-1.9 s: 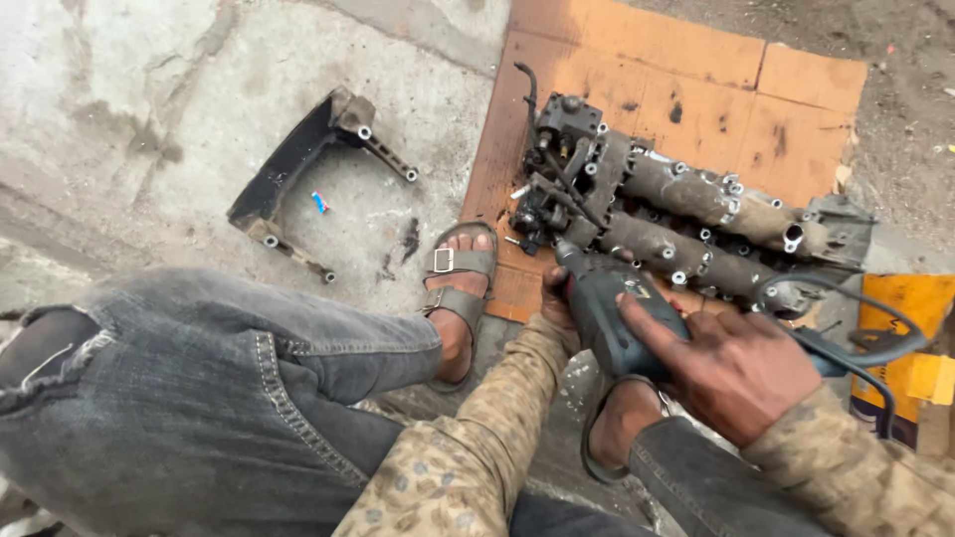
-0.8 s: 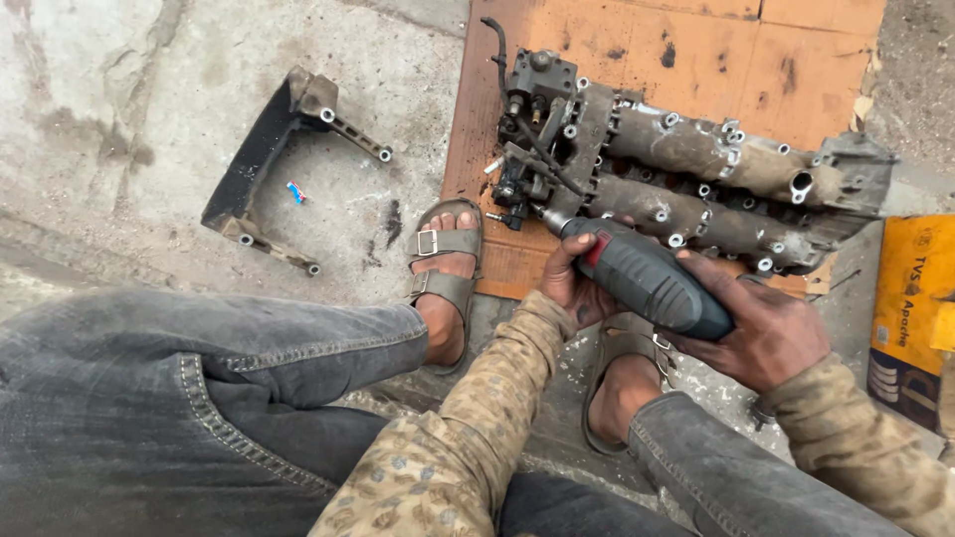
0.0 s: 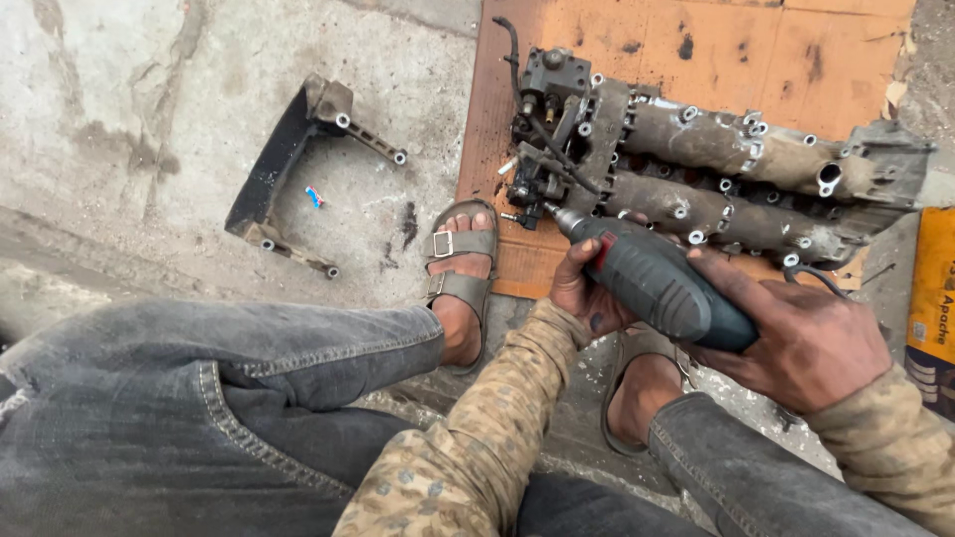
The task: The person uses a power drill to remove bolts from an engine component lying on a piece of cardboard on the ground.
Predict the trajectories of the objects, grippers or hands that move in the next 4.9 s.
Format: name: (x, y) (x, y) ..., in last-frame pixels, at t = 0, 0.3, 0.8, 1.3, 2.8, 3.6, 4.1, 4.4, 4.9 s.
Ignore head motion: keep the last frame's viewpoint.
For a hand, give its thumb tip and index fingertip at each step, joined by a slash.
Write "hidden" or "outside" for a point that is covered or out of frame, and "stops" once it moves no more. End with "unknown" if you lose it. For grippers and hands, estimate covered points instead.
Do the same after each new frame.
dark teal corded power drill: (657, 283) (646, 269) (664, 266) (662, 282) (676, 303) (647, 315) (588, 307) stops
left hand: (592, 241)/(640, 225) (578, 226)/(629, 211) (597, 227)/(645, 229) (614, 234)/(647, 244) (641, 242)/(647, 255) (602, 241)/(623, 255) (542, 242)/(593, 237) stops
right hand: (689, 352)/(700, 252) (664, 332)/(675, 232) (677, 328)/(699, 233) (677, 344)/(717, 264) (675, 346)/(711, 307) (699, 382)/(672, 307) (635, 360)/(567, 318) (650, 343)/(577, 314) (653, 357)/(578, 312)

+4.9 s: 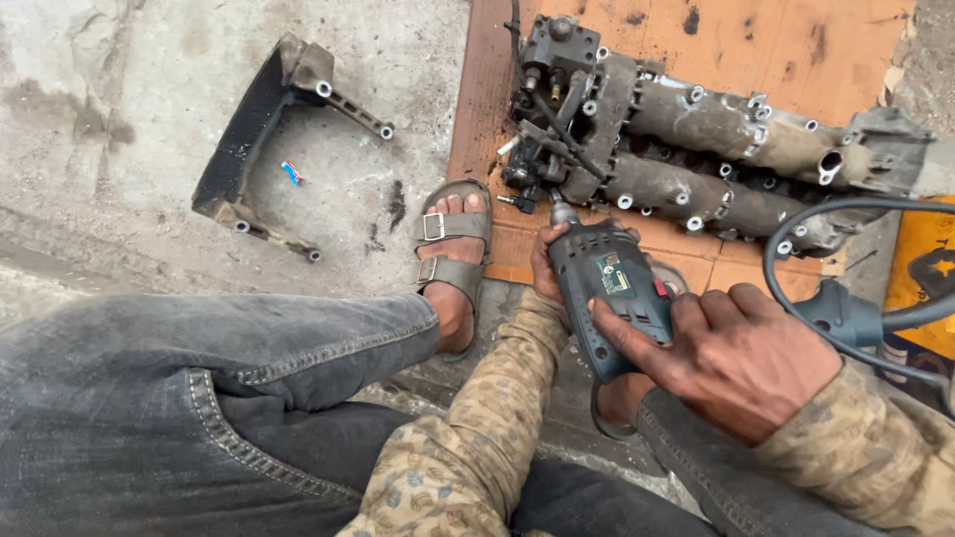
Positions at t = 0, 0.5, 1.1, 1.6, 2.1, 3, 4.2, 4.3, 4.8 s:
dark teal corded power drill: (612, 292) (615, 289) (613, 286) (628, 294) (681, 295) (705, 305) (730, 318) (735, 316) (737, 314)
left hand: (556, 225)/(616, 225) (550, 223)/(615, 221) (555, 218)/(614, 218) (558, 233)/(626, 231) (605, 228)/(677, 230) (634, 224)/(694, 234) (669, 230)/(687, 248) (674, 230)/(699, 253) (680, 231)/(699, 255)
right hand: (687, 354)/(606, 307) (690, 348)/(611, 303) (691, 343)/(613, 299) (703, 347)/(627, 308) (739, 377)/(686, 298) (748, 387)/(734, 295) (742, 391)/(787, 306) stops

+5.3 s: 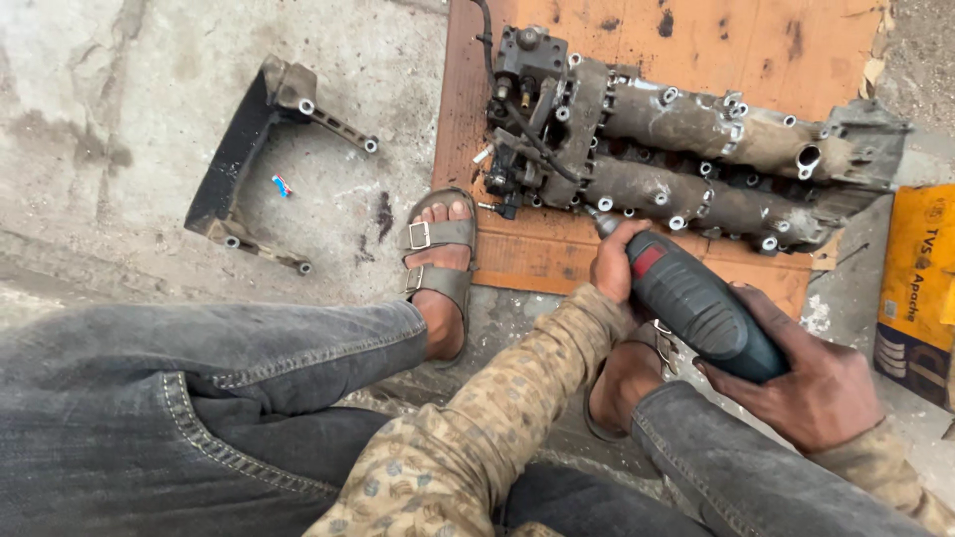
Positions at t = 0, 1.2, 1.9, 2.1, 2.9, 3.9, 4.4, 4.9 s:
dark teal corded power drill: (698, 304) (704, 321) (701, 315) (717, 319) (720, 326) (748, 343) stops
left hand: (643, 217)/(667, 242) (654, 231)/(671, 256) (659, 233)/(675, 257) (666, 232)/(680, 252) (666, 234)/(686, 260) (702, 246)/(700, 283) (697, 248)/(711, 290) (698, 248)/(691, 290)
right hand: (707, 372)/(744, 286) (704, 381)/(757, 320) (703, 368)/(760, 319) (713, 372)/(767, 321) (716, 373)/(772, 324) (738, 392)/(785, 353) (737, 383)/(790, 344) (737, 388)/(788, 353)

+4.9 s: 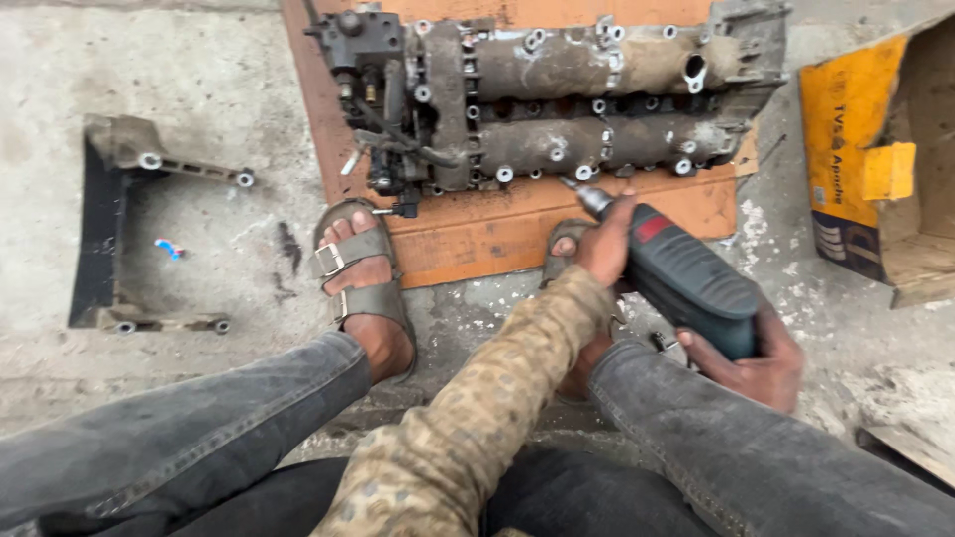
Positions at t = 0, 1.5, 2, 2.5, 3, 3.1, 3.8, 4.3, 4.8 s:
dark teal corded power drill: (683, 277) (721, 284) (724, 289) (723, 294) (733, 300) (737, 301) (757, 306) (745, 299) (743, 306)
left hand: (620, 189)/(630, 230) (678, 194)/(676, 235) (683, 194)/(672, 243) (688, 205)/(681, 242) (695, 207)/(675, 250) (704, 213)/(684, 254) (727, 208)/(707, 254) (716, 208)/(695, 259) (720, 212)/(698, 255)
right hand: (682, 328)/(726, 279) (710, 331)/(747, 301) (719, 337)/(758, 308) (718, 345)/(755, 315) (725, 349)/(760, 323) (731, 349)/(763, 328) (756, 352)/(786, 326) (745, 354)/(774, 331) (745, 352)/(772, 329)

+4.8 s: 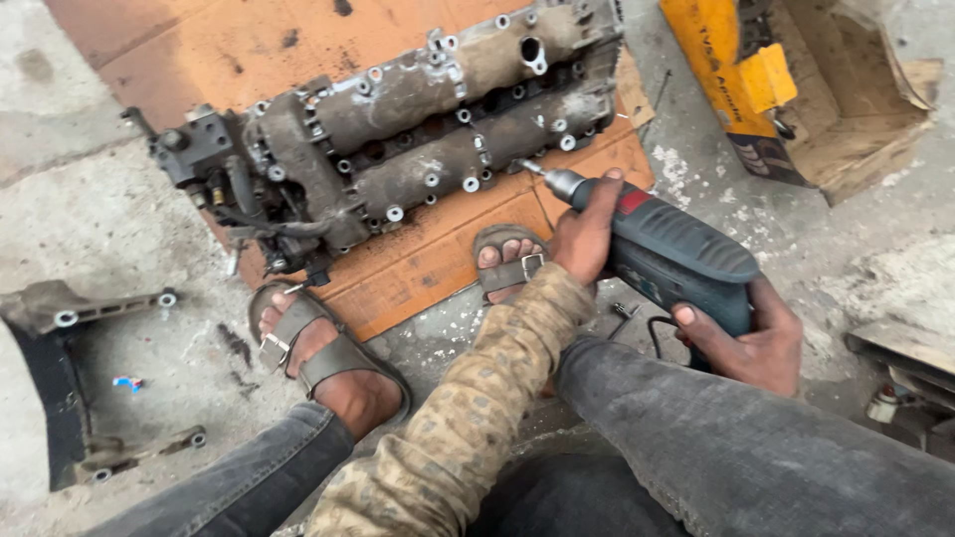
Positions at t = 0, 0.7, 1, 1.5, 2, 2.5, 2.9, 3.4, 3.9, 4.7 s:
dark teal corded power drill: (671, 254) (704, 254) (727, 228) (729, 146) (736, 203) (704, 261) (706, 260) (682, 269) (688, 271) (684, 260)
left hand: (614, 170)/(625, 211) (667, 168)/(655, 214) (671, 141)/(678, 186) (631, 83)/(683, 94) (673, 127)/(690, 156) (683, 181)/(654, 212) (679, 174)/(663, 207) (680, 193)/(635, 224) (675, 192)/(644, 217) (673, 183)/(662, 216)
right hand: (680, 303)/(709, 267) (706, 300)/(735, 275) (731, 270)/(763, 238) (712, 194)/(800, 108) (738, 247)/(787, 222) (706, 295)/(721, 284) (715, 296)/(728, 283) (698, 305)/(703, 300) (701, 320)/(714, 311) (692, 307)/(713, 293)

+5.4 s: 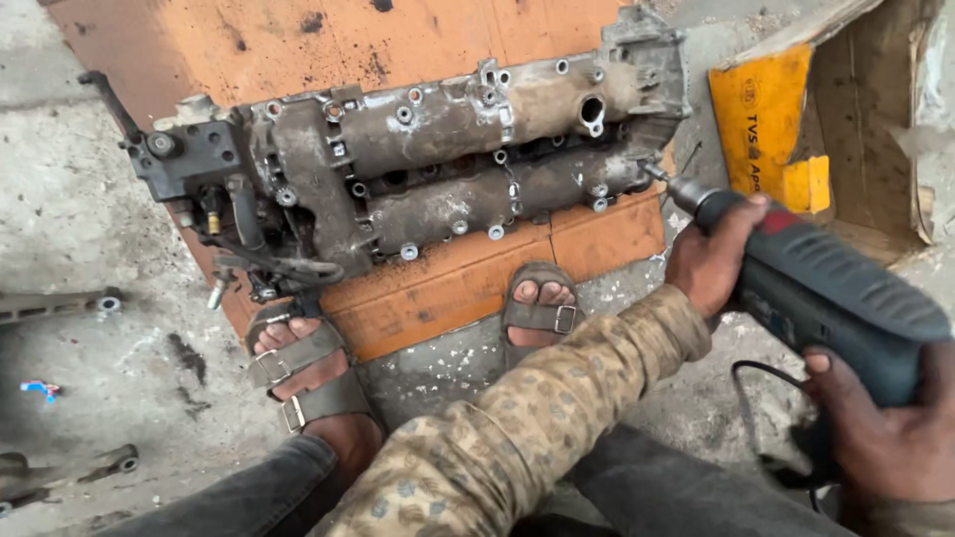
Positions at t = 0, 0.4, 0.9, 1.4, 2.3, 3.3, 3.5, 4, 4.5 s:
dark teal corded power drill: (828, 295) (814, 129) (787, 261) (820, 306) (793, 256) (859, 171) (873, 148) (768, 328) (775, 338)
left hand: (759, 212)/(749, 241) (664, 136)/(761, 111) (685, 173)/(752, 182) (752, 221)/(763, 249) (672, 184)/(756, 178) (711, 130)/(791, 126) (731, 122)/(783, 119) (759, 247)/(748, 275) (698, 241)/(748, 249)
right hand: (823, 356)/(869, 345) (785, 209)/(829, 84) (779, 325)/(846, 257) (815, 366)/(857, 335) (793, 324)/(869, 233) (848, 216)/(897, 170) (881, 168)/(878, 176) (784, 361)/(774, 347) (762, 409)/(858, 334)

